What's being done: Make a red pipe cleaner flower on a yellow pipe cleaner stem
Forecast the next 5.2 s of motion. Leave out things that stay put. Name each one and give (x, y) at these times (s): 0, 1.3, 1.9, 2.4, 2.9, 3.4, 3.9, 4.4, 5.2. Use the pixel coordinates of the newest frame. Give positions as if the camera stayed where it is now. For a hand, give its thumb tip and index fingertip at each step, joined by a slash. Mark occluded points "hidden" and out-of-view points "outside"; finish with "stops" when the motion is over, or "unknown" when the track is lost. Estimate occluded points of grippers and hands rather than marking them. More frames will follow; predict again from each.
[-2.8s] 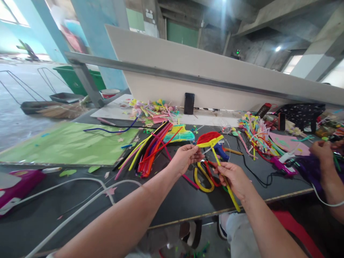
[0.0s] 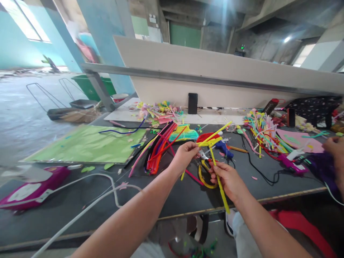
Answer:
red pipe cleaner flower on yellow stem: (210, 145) (212, 144) (205, 150) (208, 147) (205, 148) (210, 143) (221, 140) (215, 142) (198, 146)
yellow pipe cleaner: (199, 147) (219, 152) (225, 166) (224, 164) (218, 161) (220, 161) (226, 154) (214, 159) (204, 164)
left hand: (201, 148)/(200, 150) (199, 154)/(200, 155) (207, 166)/(209, 163) (213, 167)/(209, 168) (211, 168)/(216, 166) (211, 164)/(216, 153) (190, 149)/(193, 133) (209, 165)/(215, 154) (201, 151)/(205, 150)
right hand: (213, 167)/(211, 164) (217, 167)/(215, 158) (224, 159)/(214, 159) (227, 159)/(219, 156) (221, 161)/(219, 154) (224, 158)/(218, 160) (230, 156)/(226, 155) (219, 161)/(214, 159) (220, 162)/(218, 156)

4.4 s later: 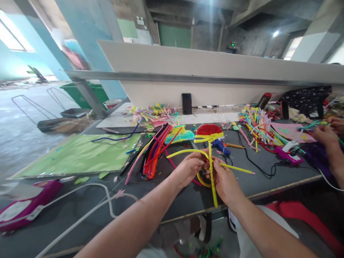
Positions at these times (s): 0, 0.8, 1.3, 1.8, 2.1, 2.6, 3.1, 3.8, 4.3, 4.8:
red pipe cleaner flower on yellow stem: (210, 140) (193, 146) (203, 153) (205, 155) (206, 156) (210, 157) (210, 156) (215, 162) (216, 168) (206, 158)
yellow pipe cleaner: (209, 158) (200, 164) (202, 171) (198, 175) (206, 165) (216, 159) (216, 158) (215, 166) (203, 168) (205, 166)
left hand: (205, 164)/(210, 153) (196, 151)/(201, 150) (205, 160)/(210, 160) unknown
right hand: (214, 159)/(210, 158) (216, 160)/(214, 155) (220, 151)/(215, 144) (184, 188)/(180, 189) (210, 161)/(206, 160) (223, 145)/(216, 147) (224, 147)/(217, 147) (237, 147)/(234, 144) (190, 183)/(179, 177) (205, 166)/(198, 167)

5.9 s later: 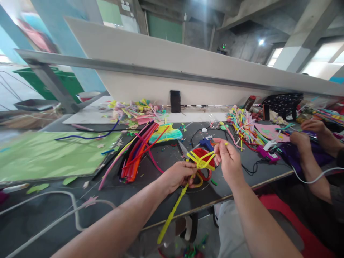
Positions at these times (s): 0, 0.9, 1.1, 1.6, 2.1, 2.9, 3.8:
red pipe cleaner flower on yellow stem: (199, 161) (191, 152) (192, 152) (191, 151) (200, 149) (194, 150) (191, 149)
yellow pipe cleaner: (203, 162) (188, 153) (188, 155) (192, 155) (202, 153) (195, 153) (190, 151)
left hand: (200, 171)/(199, 171) (192, 160)/(191, 161) (192, 160)/(193, 162) (194, 160)/(193, 163) (182, 157)/(194, 154) (195, 155)/(195, 154) (190, 153)/(188, 154)

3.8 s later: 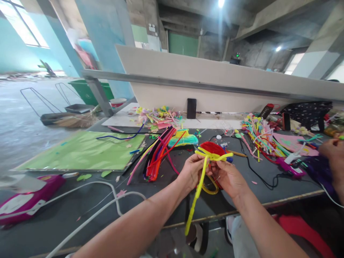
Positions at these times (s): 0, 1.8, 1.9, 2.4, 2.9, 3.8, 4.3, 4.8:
red pipe cleaner flower on yellow stem: (210, 155) (207, 159) (207, 159) (205, 158) (202, 159) (203, 160) (203, 161) (202, 163)
yellow pipe cleaner: (209, 157) (205, 161) (204, 161) (204, 158) (203, 160) (205, 162) (205, 162) (202, 166)
right hand: (217, 162)/(214, 161) (210, 161)/(209, 160) (209, 162)/(208, 161) (209, 162)/(211, 151) (207, 159)/(206, 161) (210, 160)/(210, 163) (207, 160)/(207, 162) (205, 168)/(204, 168)

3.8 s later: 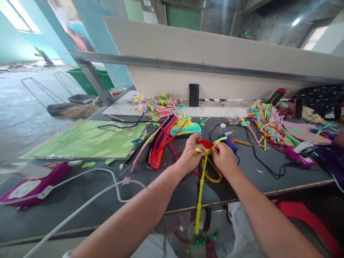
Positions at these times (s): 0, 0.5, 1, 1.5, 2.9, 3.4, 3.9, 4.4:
red pipe cleaner flower on yellow stem: (206, 149) (206, 150) (205, 152) (206, 155) (211, 146) (215, 143) (222, 139) (227, 140)
yellow pipe cleaner: (208, 150) (208, 151) (205, 154) (209, 149) (218, 148) (224, 145) (234, 141) (237, 140)
left hand: (204, 152)/(205, 154) (205, 155)/(208, 157) (199, 153)/(206, 150) (205, 151)/(211, 152) (206, 148)/(209, 149) (208, 146)/(211, 142) (220, 144)/(219, 145) (217, 142)/(214, 147)
right hand: (213, 148)/(214, 152) (211, 149)/(211, 150) (209, 157)/(208, 157) (204, 159)/(203, 157) (212, 152)/(211, 151) (219, 148)/(218, 148) (230, 143)/(230, 141) (236, 142)/(236, 135)

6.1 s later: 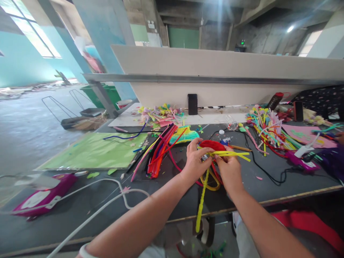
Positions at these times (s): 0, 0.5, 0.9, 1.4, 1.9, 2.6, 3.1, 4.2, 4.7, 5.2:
left hand: (210, 157)/(213, 151) (206, 155)/(207, 154) (207, 156)/(208, 156) (208, 153)/(203, 157) (205, 149)/(200, 149) (206, 150)/(201, 152) (205, 149)/(200, 150) (200, 146)/(201, 148) (200, 146)/(203, 149) (197, 144)/(192, 147)

